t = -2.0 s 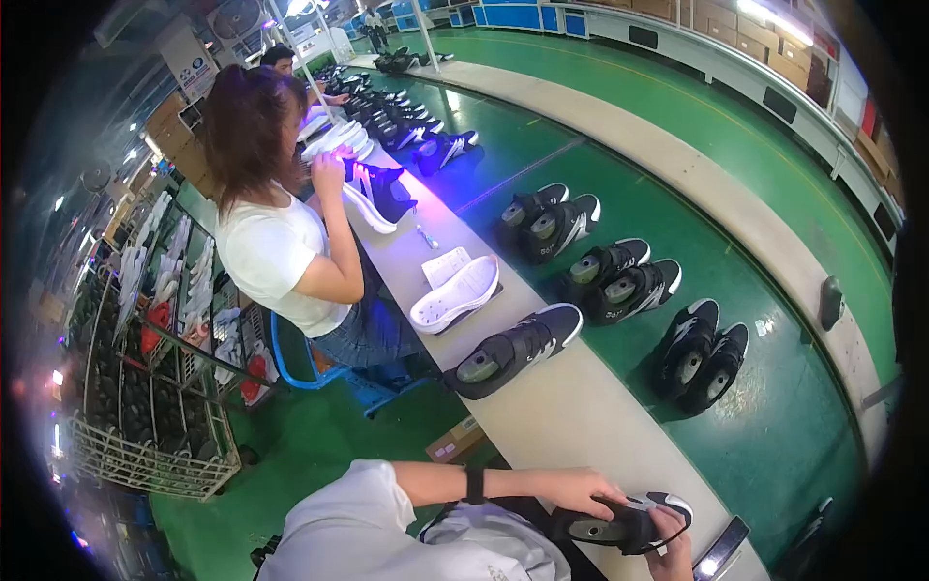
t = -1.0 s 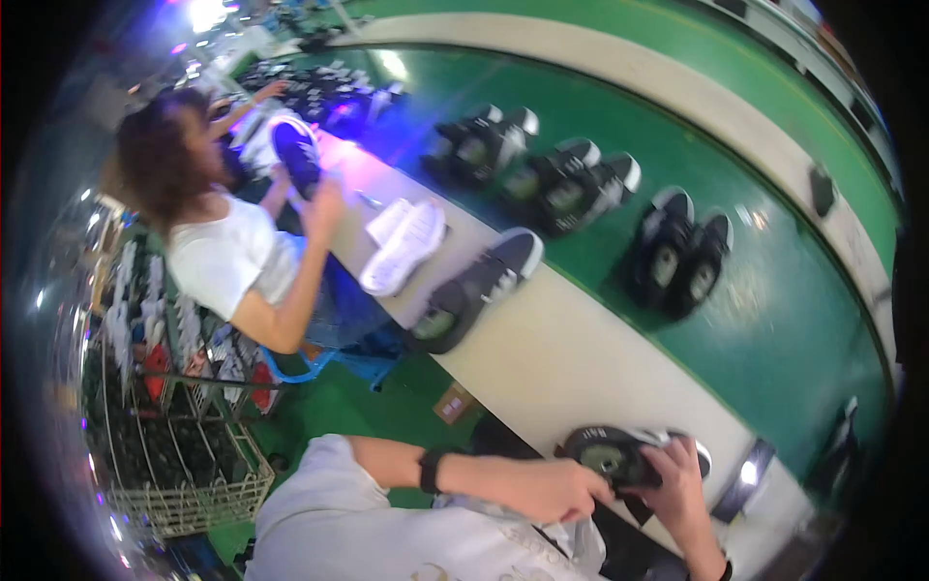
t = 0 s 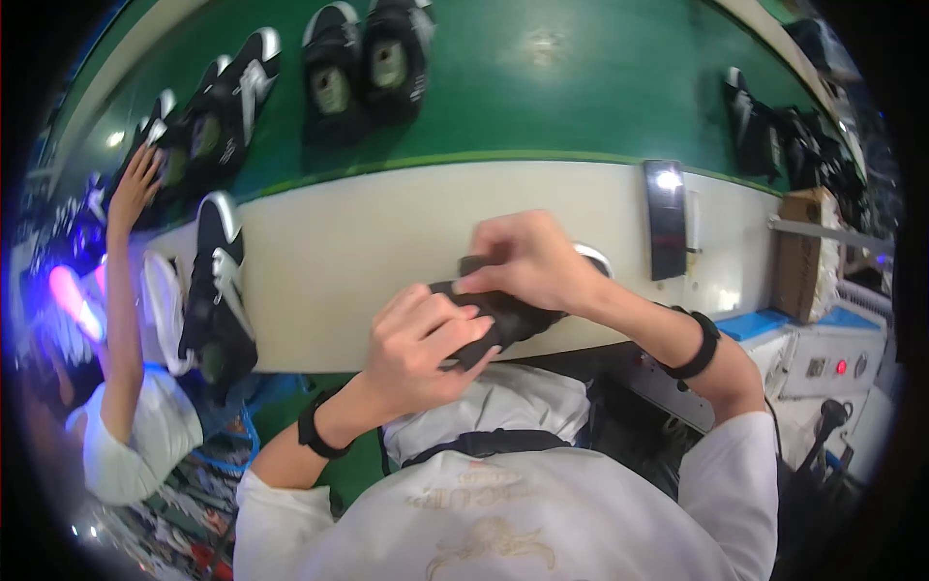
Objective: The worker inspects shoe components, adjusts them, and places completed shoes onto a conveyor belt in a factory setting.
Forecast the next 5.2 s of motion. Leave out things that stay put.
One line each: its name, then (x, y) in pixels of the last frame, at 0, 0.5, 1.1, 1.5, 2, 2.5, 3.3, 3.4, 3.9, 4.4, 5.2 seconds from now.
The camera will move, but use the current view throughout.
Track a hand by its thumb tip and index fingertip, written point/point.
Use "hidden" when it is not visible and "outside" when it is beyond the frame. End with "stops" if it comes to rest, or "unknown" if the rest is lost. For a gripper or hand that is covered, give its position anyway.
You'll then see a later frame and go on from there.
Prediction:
black and silver sneaker: (511, 308) (426, 295) (272, 298) (286, 296) stops
black and silver sneaker: (750, 123) (750, 123) (732, 113) (666, 121) (478, 298) (476, 301) (472, 310) (473, 308) (493, 292) (497, 289) (505, 292)
left hand: (485, 345)/(481, 327) (390, 357)/(371, 336) (253, 350)/(229, 344) (418, 337)/(399, 282) (444, 314)/(449, 283) (423, 308)/(423, 298) (418, 343)/(439, 306) (418, 343)/(437, 305) (444, 335)/(462, 293) (443, 343)/(479, 305) (462, 386)/(490, 351)
right hand: (468, 285)/(486, 268) (592, 113)/(603, 98) (719, 114)/(734, 129) (686, 142)/(688, 146) (567, 273)/(558, 263) (530, 201)/(526, 189) (518, 231)/(522, 213) (530, 257)/(531, 231) (510, 362)/(520, 321) (512, 369)/(521, 354) (555, 357)/(537, 341)

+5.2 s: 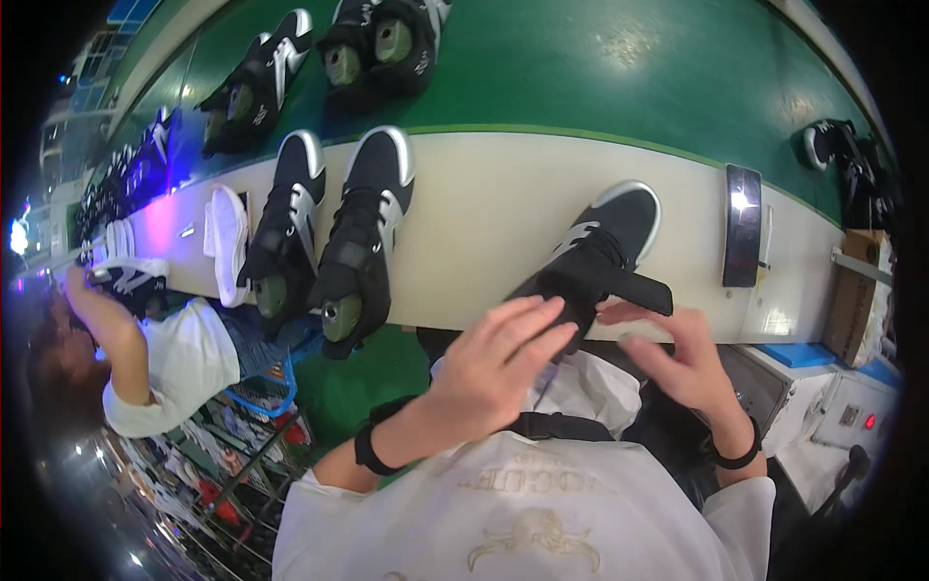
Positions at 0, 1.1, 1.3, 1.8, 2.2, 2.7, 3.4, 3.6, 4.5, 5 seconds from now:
black and silver sneaker: (361, 235) (361, 235) (372, 221) (449, 40) stops
black and silver sneaker: (585, 273) (536, 42) stops
black and silver sneaker: (826, 144) (826, 144) (826, 144) (826, 144) (810, 137) (783, 97) (553, 288) (565, 290) (579, 289) (585, 278)
left hand: (527, 358)/(566, 325) (438, 347)/(422, 314) (380, 300)/(348, 249) (473, 126)/(459, 67) (482, 303)/(463, 220) (476, 303)/(457, 221) (515, 305)/(533, 272) (526, 272)/(527, 258) (566, 351)/(575, 310) (549, 314)/(547, 302)
right hand: (627, 344)/(612, 324) (621, 319)/(620, 319) (595, 343)/(628, 281) (625, 94)/(662, 70) (786, 113)/(800, 140) (762, 84)/(750, 100) (619, 306)/(587, 258) (602, 327)/(573, 278) (570, 324)/(568, 275) (620, 342)/(623, 321)

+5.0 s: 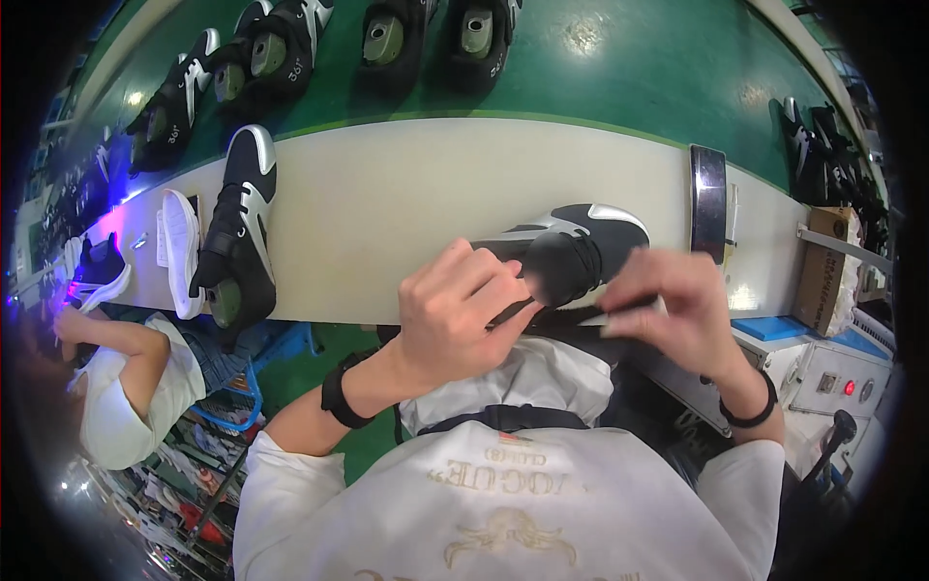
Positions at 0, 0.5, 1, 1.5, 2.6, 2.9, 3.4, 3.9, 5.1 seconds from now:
black and silver sneaker: (559, 261) (548, 268) (344, 241) (308, 237) (318, 240) stops
black and silver sneaker: (803, 145) (803, 145) (799, 136) (788, 143) (522, 251) (524, 252) (515, 263) (528, 267) (545, 262)
left hand: (522, 301)/(521, 288) (509, 313)/(509, 293) (300, 292)/(284, 286) (269, 292)/(252, 284) (497, 291)/(490, 238) (485, 276)/(490, 246) (446, 244)/(460, 247) (503, 280)/(511, 254) (486, 306)/(520, 244)
right hand: (602, 324)/(603, 303) (461, 238)/(477, 225) (781, 136)/(797, 140) (790, 153)/(809, 159) (574, 333)/(578, 308) (581, 298)/(572, 318) (542, 154)/(549, 151) (564, 161)/(565, 179) (574, 340)/(576, 288)

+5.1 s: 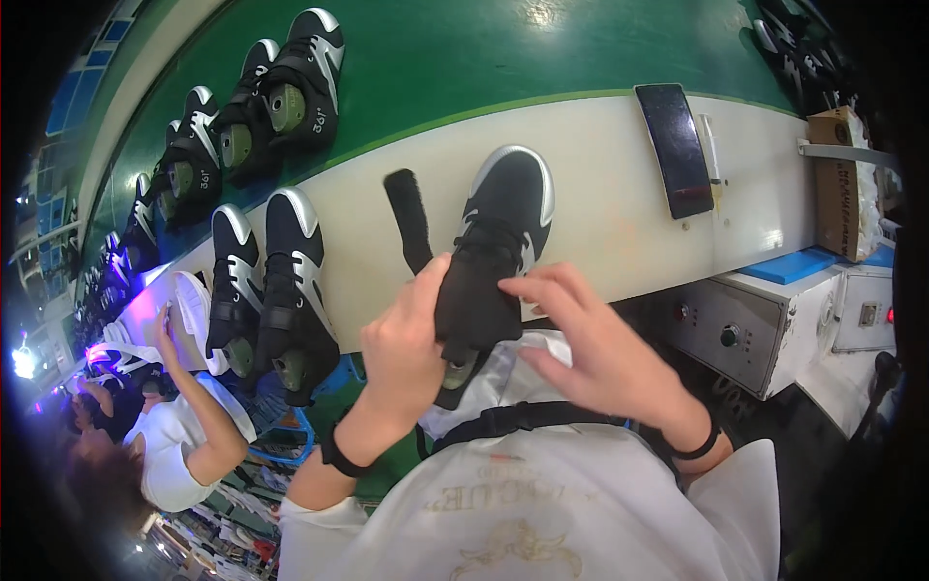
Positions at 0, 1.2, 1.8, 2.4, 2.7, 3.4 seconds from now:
black and silver sneaker: (293, 290) (293, 290) (293, 290) (293, 290) (296, 275) (352, 77)
black and silver sneaker: (489, 264) (518, 253) (491, 255) (506, 235) (424, 53) (424, 53)
left hand: (448, 318)/(455, 254) (521, 377)/(517, 338) (458, 328)/(438, 322) (459, 317)/(437, 294) (309, 345)/(262, 315) (334, 224)/(317, 178)
right hand: (534, 338)/(515, 286) (546, 328)/(540, 318) (486, 233)/(481, 258) (486, 300)/(508, 318) (523, 298)/(528, 240) outside

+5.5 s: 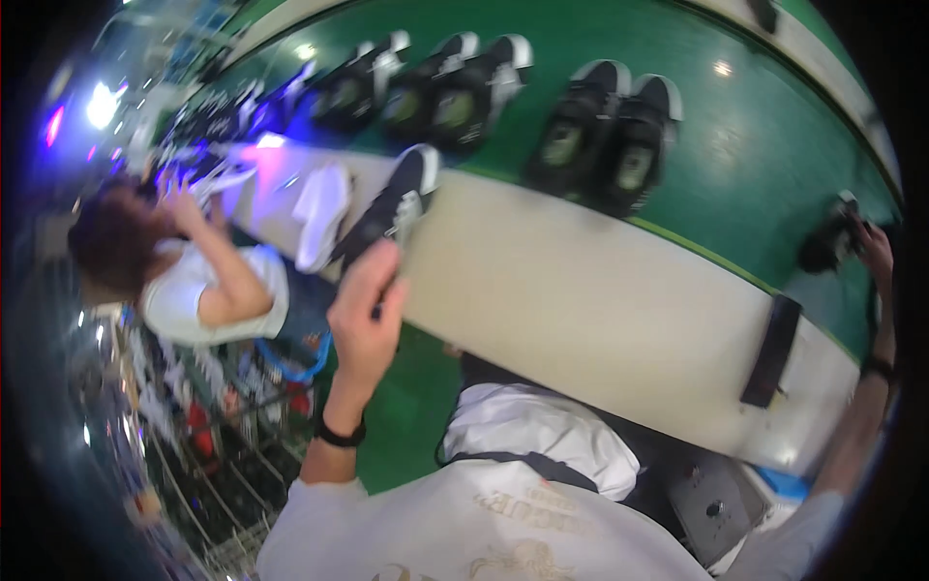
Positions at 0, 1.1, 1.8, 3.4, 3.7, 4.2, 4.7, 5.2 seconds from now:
black and silver sneaker: (389, 215) (684, 210) (642, 134) stops
black and silver sneaker: (832, 235) (802, 210) (689, 148) stops
black and silver sneaker: hidden (880, 254) (880, 254) (851, 231) (859, 241) (683, 289) (596, 362) (616, 365)
left hand: (399, 284)/(391, 251) (647, 256)/(642, 183) (615, 281)/(631, 208) (476, 387)/(483, 304) (487, 383)/(495, 300) (515, 286)/(525, 242) (579, 343)/(598, 326) (579, 398)/(613, 358)
right hand: (858, 222)/(851, 214) (808, 181)/(804, 172) (791, 177)/(786, 151) (834, 249)/(862, 264) (833, 226)/(840, 242) (708, 350)/(728, 276) (639, 391)/(614, 352) (626, 387)/(608, 356)

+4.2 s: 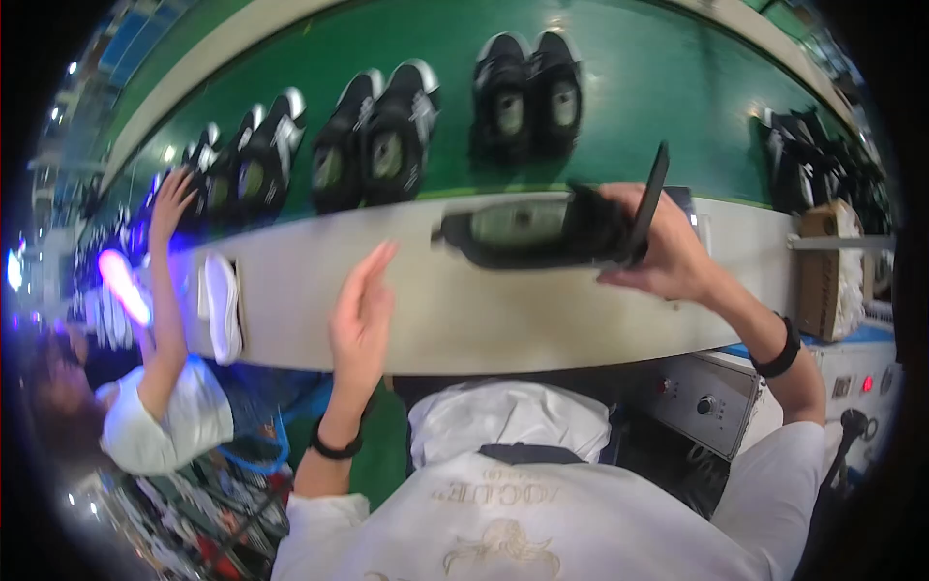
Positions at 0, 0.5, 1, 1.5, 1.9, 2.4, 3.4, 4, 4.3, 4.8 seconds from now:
black and silver sneaker: (549, 229) (497, 331) (516, 326) (524, 320) (518, 323) (464, 313) (342, 303) stops
black and silver sneaker: (785, 160) (785, 160) (785, 160) (785, 160) (785, 160) (785, 160) (673, 166) (502, 311) (521, 295) (519, 318)
left hand: (397, 293)/(393, 251) (480, 322)/(493, 300) (499, 372)/(510, 321) (514, 354)/(504, 330) (497, 351)/(490, 340) (415, 360)/(405, 343) (464, 335)/(446, 280) (462, 284)/(478, 278) (517, 367)/(487, 285) (510, 331)/(520, 286)
right hand: (610, 276)/(596, 199) (557, 342)/(510, 315) (542, 343)/(507, 321) (574, 353)/(527, 324) (501, 298)/(513, 287) (570, 172)/(578, 161) (696, 190)/(704, 193) (516, 362)/(515, 303) (519, 327)/(499, 323) (549, 321)/(525, 313)

